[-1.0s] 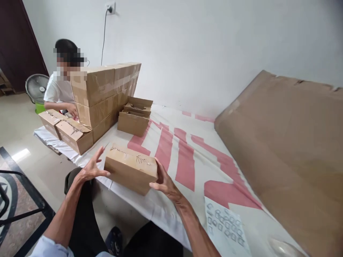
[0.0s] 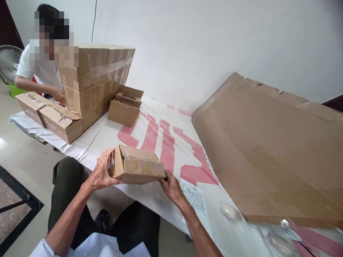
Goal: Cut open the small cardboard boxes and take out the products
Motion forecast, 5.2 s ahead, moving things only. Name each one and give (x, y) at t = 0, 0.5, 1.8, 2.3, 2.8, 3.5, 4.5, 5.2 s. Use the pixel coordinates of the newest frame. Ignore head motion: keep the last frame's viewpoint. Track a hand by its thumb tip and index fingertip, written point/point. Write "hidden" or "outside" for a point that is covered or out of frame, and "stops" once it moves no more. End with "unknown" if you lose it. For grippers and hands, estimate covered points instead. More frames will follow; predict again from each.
green utility knife: hidden hidden (163, 174) (163, 174) (163, 174) (160, 175) (136, 156) (185, 155)
small taped cardboard box: (138, 166) (131, 164) (129, 158) hidden hidden (132, 164) (130, 167) (133, 164)
left hand: (123, 182)/(116, 150) (133, 185)/(128, 148) (117, 169)/(113, 141) unknown
right hand: (158, 175)/(157, 172) (135, 162)/(132, 162) (209, 185)/(207, 192) (206, 196)/(204, 200) (192, 198)/(187, 202) (156, 174)/(157, 171) (138, 156)/(137, 160) (179, 157)/(180, 161)

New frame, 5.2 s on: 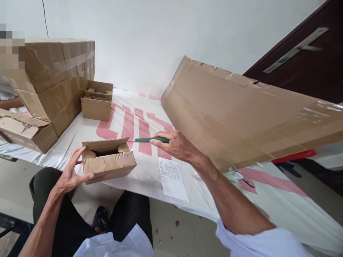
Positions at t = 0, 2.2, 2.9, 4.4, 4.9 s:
green utility knife: (152, 140) (134, 159) stops
small taped cardboard box: (108, 161) (108, 163) (108, 163) (109, 160) (93, 123)
red snack bag: hidden (109, 106) (106, 121) (114, 123) (115, 114)
left hand: (93, 173)/(87, 148) (95, 117)/(91, 114) (100, 127)/(95, 125) (88, 175)/(81, 143) (83, 131)/(76, 118)
right hand: (147, 143)/(150, 146) (142, 108)/(118, 112) (113, 123)/(115, 127) (118, 128)/(119, 127) unknown

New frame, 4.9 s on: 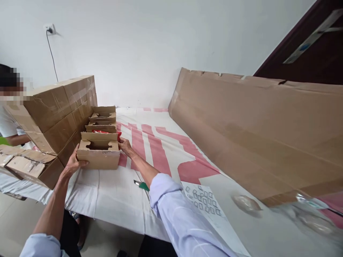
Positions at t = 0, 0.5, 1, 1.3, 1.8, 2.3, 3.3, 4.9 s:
green utility knife: (143, 186) (143, 186) (148, 191) (147, 191) (152, 184) (155, 181) hidden (163, 183)
small taped cardboard box: (99, 151) (98, 149) (103, 139) (103, 133) stops
small taped cardboard box: (35, 169) (35, 169) (35, 169) (35, 169) (60, 171) (90, 176) (133, 191) (117, 185)
red snack bag: (121, 141) (122, 132) stops
left hand: (90, 161)/(84, 146) (110, 164)/(104, 164) (112, 148)/(108, 149) (116, 146)/(111, 144) (59, 184)/(67, 157) (80, 183)/(87, 159) (119, 216)/(103, 172) (109, 208)/(100, 176)

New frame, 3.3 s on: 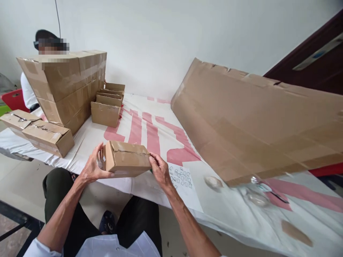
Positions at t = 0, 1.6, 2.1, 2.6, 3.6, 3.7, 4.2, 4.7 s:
green utility knife: hidden (152, 158) (152, 158) (152, 158) (154, 151) (140, 151) (135, 155) (167, 153)
small taped cardboard box: (127, 159) (119, 155) (117, 157) (117, 160) (117, 167) stops
left hand: (114, 174)/(103, 142) (106, 169)/(101, 145) (108, 170)/(104, 152) unknown
right hand: (149, 156)/(147, 153) (209, 173)/(208, 179) (187, 180)/(182, 183) (183, 181)/(178, 185) (154, 155)/(151, 157) (143, 150)/(139, 152) (132, 154)/(139, 158) (164, 154)/(165, 157)

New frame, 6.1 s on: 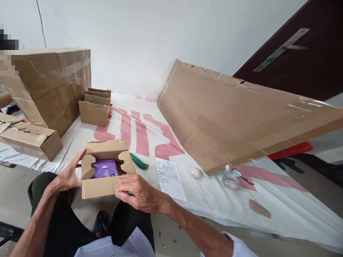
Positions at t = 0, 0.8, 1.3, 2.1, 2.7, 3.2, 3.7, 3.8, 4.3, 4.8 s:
small taped cardboard box: (107, 170) (107, 166) (108, 166) (110, 170) (110, 170) (110, 170) (110, 170) (110, 170) (108, 163) (98, 148)
purple tissue pack: (105, 169) (101, 169) (102, 167) (108, 137) (102, 122) (102, 125) (105, 99) (108, 97) (89, 120) (92, 125)
left hand: (90, 182)/(87, 148) (91, 183)/(87, 149) (92, 183)/(89, 149) (94, 146)/(95, 123) unknown
right hand: (116, 189)/(119, 197) (108, 167)/(110, 169) (111, 168)/(111, 169) (121, 118)/(115, 127) (111, 115)/(107, 119) (111, 118)/(107, 124) (117, 98)/(113, 97) (114, 106)/(117, 91) (121, 149)/(123, 139) (114, 136)/(116, 137)

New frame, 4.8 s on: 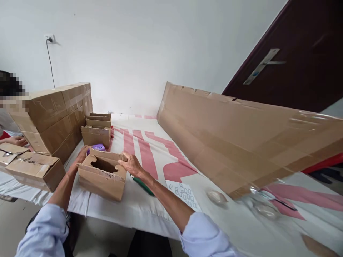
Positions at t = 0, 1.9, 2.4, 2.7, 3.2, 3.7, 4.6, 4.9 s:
small taped cardboard box: (103, 176) (101, 129) (100, 133) stops
small taped cardboard box: (36, 171) (36, 171) (40, 170) (42, 170) (94, 183) (103, 188) (119, 192) (118, 193)
left hand: (92, 155)/(90, 149) (112, 143)/(109, 138) unknown
right hand: (119, 160)/(121, 161) (144, 190)/(143, 183) (144, 190)/(143, 184) (144, 189)/(142, 182) (146, 190)/(143, 185) (145, 191)/(143, 185) (142, 187)/(139, 180) (139, 190)/(136, 183)

